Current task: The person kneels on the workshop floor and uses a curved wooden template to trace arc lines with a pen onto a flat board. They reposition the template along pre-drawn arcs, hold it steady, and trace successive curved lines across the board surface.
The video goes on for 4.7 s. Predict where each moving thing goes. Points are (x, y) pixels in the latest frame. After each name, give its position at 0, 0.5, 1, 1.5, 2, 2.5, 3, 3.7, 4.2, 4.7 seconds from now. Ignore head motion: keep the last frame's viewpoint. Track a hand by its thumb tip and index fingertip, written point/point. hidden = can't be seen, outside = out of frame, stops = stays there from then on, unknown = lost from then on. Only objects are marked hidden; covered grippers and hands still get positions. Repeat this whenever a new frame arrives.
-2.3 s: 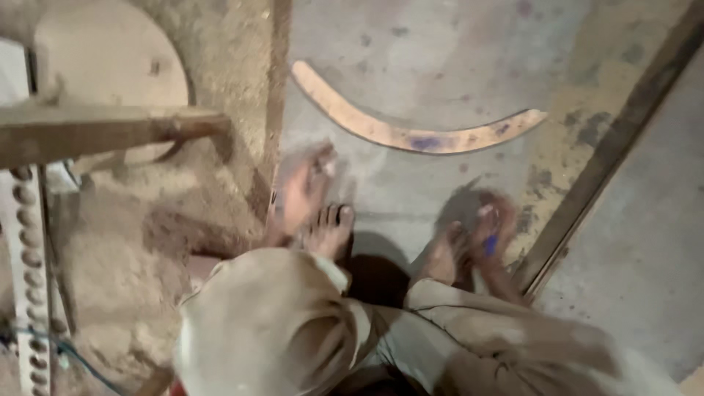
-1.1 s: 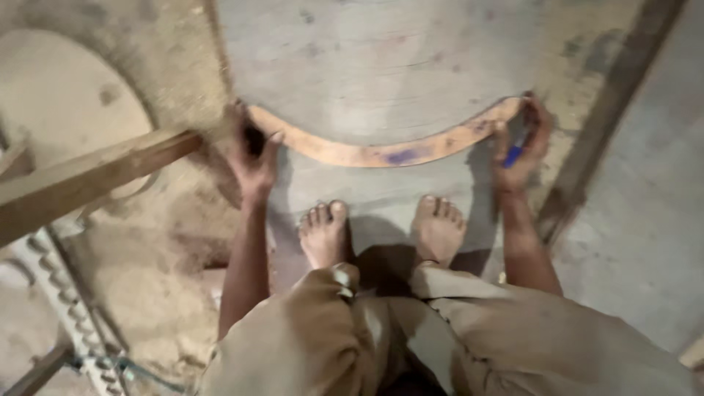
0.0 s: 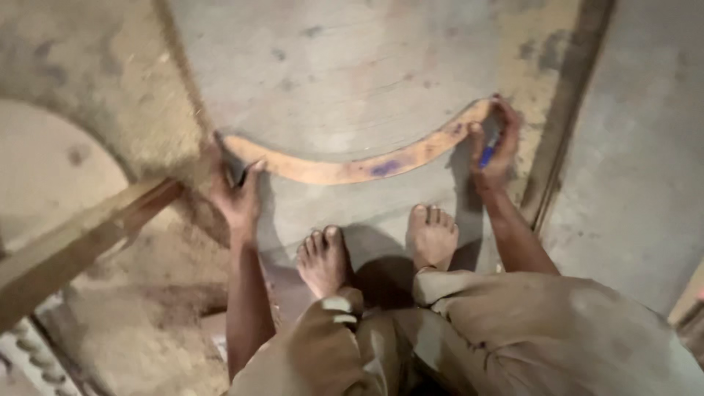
blue-capped pen: (491, 147) (489, 141) (489, 143) (488, 139) (486, 140) (488, 138) (472, 143) (257, 106) (355, 141) (480, 83)
left hand: (261, 161)/(216, 137) (257, 165)/(214, 141) (262, 160)/(213, 136) (265, 157)/(216, 133) (257, 162)/(212, 140) (390, 195)/(372, 165) (397, 207)/(386, 162) (403, 209)/(388, 162) (398, 211)/(387, 169) (391, 211)/(381, 167)
right hand: (477, 124)/(499, 102) (471, 122)/(496, 99) (472, 120)/(495, 96) (465, 123)/(494, 96) (458, 125)/(496, 98) (461, 124)/(499, 96) (438, 113)/(439, 87) (247, 119)/(242, 118) (348, 154)/(344, 150) (470, 105)/(464, 102)

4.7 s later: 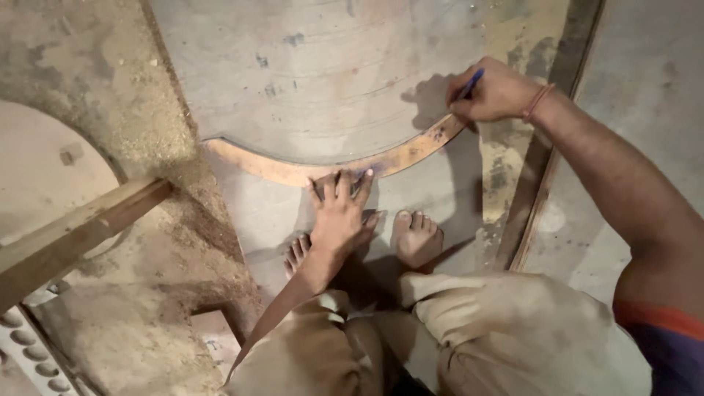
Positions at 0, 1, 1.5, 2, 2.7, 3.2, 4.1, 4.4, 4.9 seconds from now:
curved wooden template: (345, 173) (358, 165) (362, 160) (371, 160) (362, 165) (349, 172) (347, 170) (349, 167) (355, 175)
blue-capped pen: (468, 88) (447, 170) (403, 217) (246, 171) (351, 219) (485, 157) (480, 164) (500, 169) (482, 141)
left hand: (379, 216)/(368, 172) (357, 180)/(371, 166) (366, 160)/(379, 162) (388, 163)/(382, 152) (378, 170)/(366, 164) (360, 171)/(360, 167) (344, 159)/(374, 166) (322, 151)/(338, 134) (251, 159)/(203, 137)
right hand: (457, 110)/(451, 107) (436, 152)/(432, 136) (386, 205)/(379, 188) (254, 173)/(235, 150) (344, 206)/(337, 193) (461, 152)/(455, 145) (465, 142)/(463, 137) (479, 140)/(479, 130) (466, 124)/(485, 105)

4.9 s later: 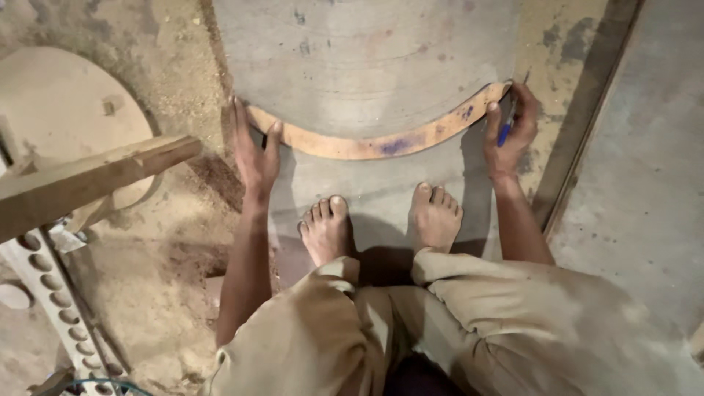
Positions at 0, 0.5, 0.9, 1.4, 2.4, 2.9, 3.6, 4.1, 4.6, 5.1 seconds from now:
curved wooden template: (378, 147) (378, 169) (384, 166) (383, 164) (381, 166) (382, 166) (384, 169) (388, 170) (386, 169) (378, 167)
blue-capped pen: (509, 121) (511, 145) (512, 142) (513, 144) (508, 147) (510, 141) (510, 140) (297, 87) (321, 124) (450, 133)
left hand: (278, 125)/(236, 99) (287, 156)/(238, 131) (290, 156)/(244, 128) (290, 151)/(245, 124) (287, 152)/(245, 128) (346, 175)/(322, 146) (402, 212)/(398, 168) (406, 207)/(403, 167) (405, 208)/(403, 173) (397, 214)/(396, 170)
right hand: (495, 103)/(516, 84) (494, 126)/(515, 109) (496, 124)/(516, 106) (498, 124)/(516, 107) (485, 124)/(516, 107) (486, 123)/(517, 104) (491, 122)/(521, 103) (278, 106)/(279, 103) (309, 133)/(305, 130) (441, 142)/(435, 139)

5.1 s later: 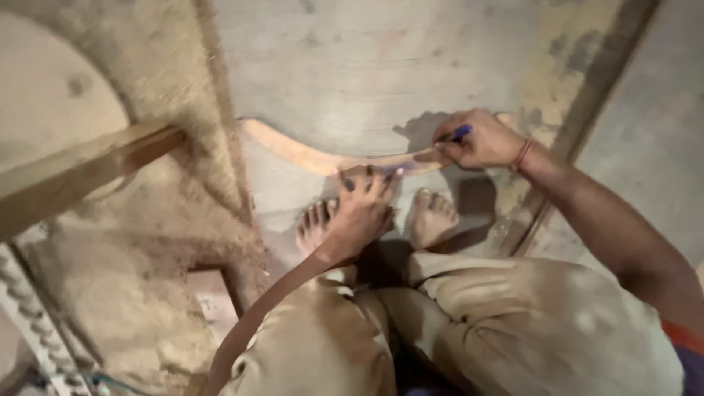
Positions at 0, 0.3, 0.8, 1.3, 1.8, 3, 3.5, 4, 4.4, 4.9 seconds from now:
blue-capped pen: (453, 136) (512, 97) (565, 90) (473, 179) (420, 207) (417, 211) (523, 166) (533, 149) (493, 192) (513, 143)
left hand: (394, 214)/(395, 170) (392, 215)/(394, 171) (392, 212)/(395, 169) (375, 175)/(400, 168) (397, 162)/(405, 157) (400, 166)/(398, 160) (373, 159)/(398, 166) (365, 150)/(402, 165) (367, 159)/(401, 160) (264, 136)/(224, 114)
right hand: (443, 145)/(437, 141) (495, 117)/(491, 111) (534, 109)/(534, 100) (457, 165)/(461, 145) (407, 201)/(400, 185) (410, 210)/(405, 202) (503, 150)/(503, 143) (520, 132)/(518, 125) (484, 168)/(484, 161) (494, 128)/(521, 107)

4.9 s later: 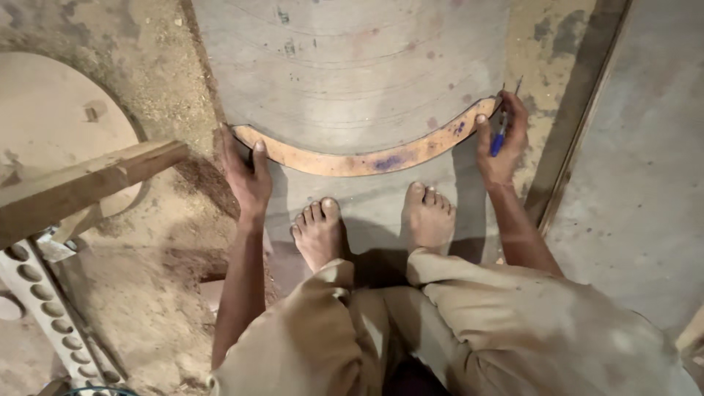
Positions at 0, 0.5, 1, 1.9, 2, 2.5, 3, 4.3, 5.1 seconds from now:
curved wooden template: (370, 164) (371, 185) (372, 188) (376, 187) (376, 187) (373, 190) (372, 189) (379, 189) (384, 188)
blue-capped pen: (503, 130) (498, 160) (498, 164) (500, 163) (499, 164) (497, 165) (496, 165) (500, 163) (443, 158)
left hand: (259, 144)/(222, 126) (279, 173)/(234, 150) (281, 176)/(236, 156) (282, 174)/(243, 156) (282, 175)/(243, 156) (280, 179)/(240, 160) (281, 179)/(243, 160) (355, 217)/(345, 189) (385, 223)/(385, 187)
right hand: (482, 117)/(506, 94) (480, 144)/(503, 123) (482, 148)/(502, 127) (483, 146)/(504, 127) (483, 145)/(504, 127) (481, 147)/(503, 128) (482, 147)/(502, 129) (479, 148)/(507, 127) (416, 130)/(416, 113)

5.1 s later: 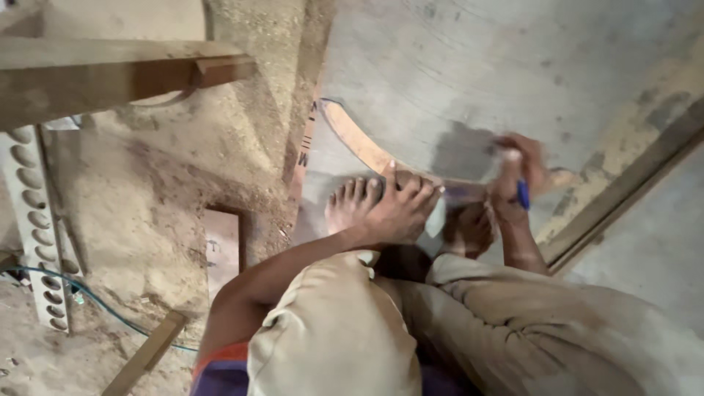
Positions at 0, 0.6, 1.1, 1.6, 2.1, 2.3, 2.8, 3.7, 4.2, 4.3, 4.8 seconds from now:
curved wooden template: (433, 188) (431, 189) (427, 185) (426, 183) (419, 182) (415, 182) (427, 185) (431, 184) (437, 183) stops
blue-capped pen: (521, 187) (353, 86) (396, 138) (403, 152) (506, 178) (550, 166) (606, 163) (513, 224) (345, 159) (336, 135) (333, 137)
left hand: (420, 221)/(436, 187) (424, 225)/(441, 191) (418, 221)/(436, 191) (413, 216)/(427, 186) (408, 211)/(427, 184) (407, 213)/(428, 186) (409, 213)/(433, 189) (437, 190)/(450, 194) (460, 199)/(455, 182) stops
right hand: (507, 150)/(512, 133) (339, 97)/(337, 94) (380, 141)/(375, 134) (394, 158)/(388, 150) (503, 185)/(496, 176) (537, 177)/(531, 171) (578, 177)/(575, 169) (501, 208)/(507, 200) (353, 191)/(347, 167) (331, 173)/(327, 145) (327, 164)/(326, 131)

